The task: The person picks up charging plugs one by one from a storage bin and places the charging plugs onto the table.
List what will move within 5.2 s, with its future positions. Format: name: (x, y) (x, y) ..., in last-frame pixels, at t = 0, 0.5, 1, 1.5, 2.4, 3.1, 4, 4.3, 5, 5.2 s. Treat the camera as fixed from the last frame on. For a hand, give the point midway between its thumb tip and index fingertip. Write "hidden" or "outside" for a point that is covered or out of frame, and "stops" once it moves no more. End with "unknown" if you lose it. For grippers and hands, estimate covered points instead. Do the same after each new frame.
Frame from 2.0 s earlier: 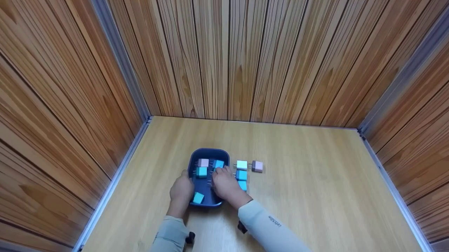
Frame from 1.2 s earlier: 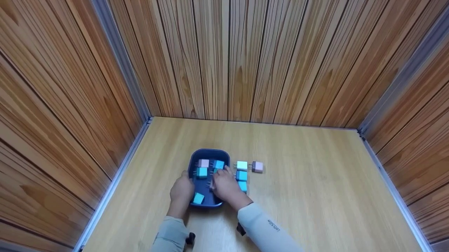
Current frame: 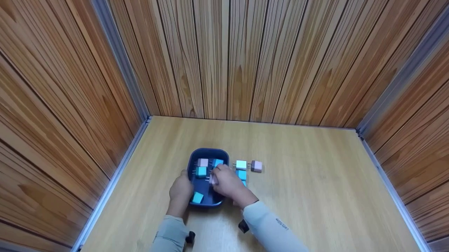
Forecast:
pink charging plug: (214, 180) (218, 176) (225, 172) (230, 171) (245, 170) (253, 172) (255, 176) stops
right hand: (216, 179) (219, 176) (226, 172) (231, 171) (247, 170) (255, 171) (258, 174) stops

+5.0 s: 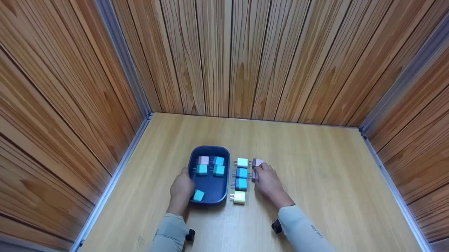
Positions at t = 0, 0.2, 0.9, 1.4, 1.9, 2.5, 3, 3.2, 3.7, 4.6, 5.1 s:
right hand: (259, 172) (259, 172) (259, 174) (255, 170) (239, 168) (209, 177) (202, 184) (202, 186) (200, 189) stops

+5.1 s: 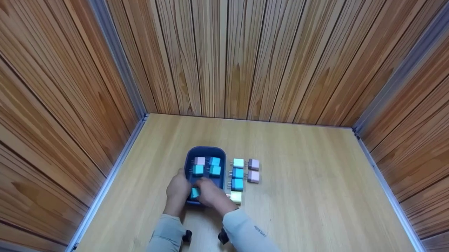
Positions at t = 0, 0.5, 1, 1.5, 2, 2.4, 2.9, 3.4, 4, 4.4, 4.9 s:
teal charging plug: (194, 193) (196, 190) (200, 189) (206, 185) (209, 183) (214, 182) (222, 180) (231, 181) (242, 179) (246, 181) (250, 181)
right hand: (197, 192) (199, 190) (204, 189) (208, 185) (211, 183) (215, 181) (224, 180) (233, 179) (245, 178) (249, 180) (253, 181)

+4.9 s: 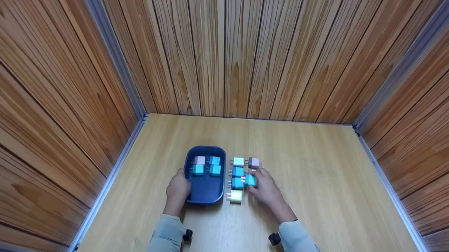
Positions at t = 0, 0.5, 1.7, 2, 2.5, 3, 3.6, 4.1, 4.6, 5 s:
right hand: (253, 180) (256, 181) (256, 184) (257, 185) (257, 184) (258, 184) (257, 183) (254, 181) (244, 176) (235, 175)

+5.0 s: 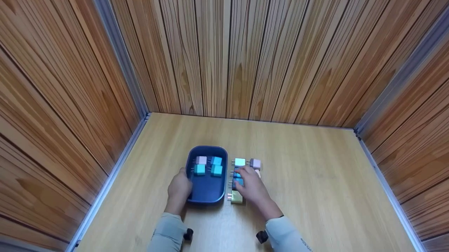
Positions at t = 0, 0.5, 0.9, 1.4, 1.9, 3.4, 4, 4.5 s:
right hand: (237, 176) (227, 174) (219, 175) (216, 172) stops

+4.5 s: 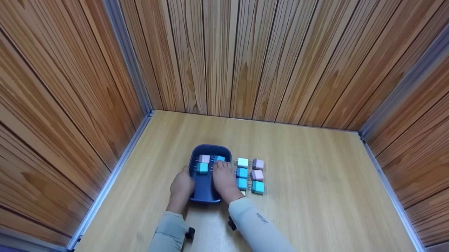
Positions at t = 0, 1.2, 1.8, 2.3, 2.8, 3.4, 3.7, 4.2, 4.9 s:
teal charging plug: hidden hidden hidden hidden (217, 173) (224, 179) (228, 181) (233, 183) (241, 187)
right hand: (219, 168) (219, 170) (217, 169) (218, 168) (220, 172) (227, 177) (230, 180) (235, 182) (243, 187)

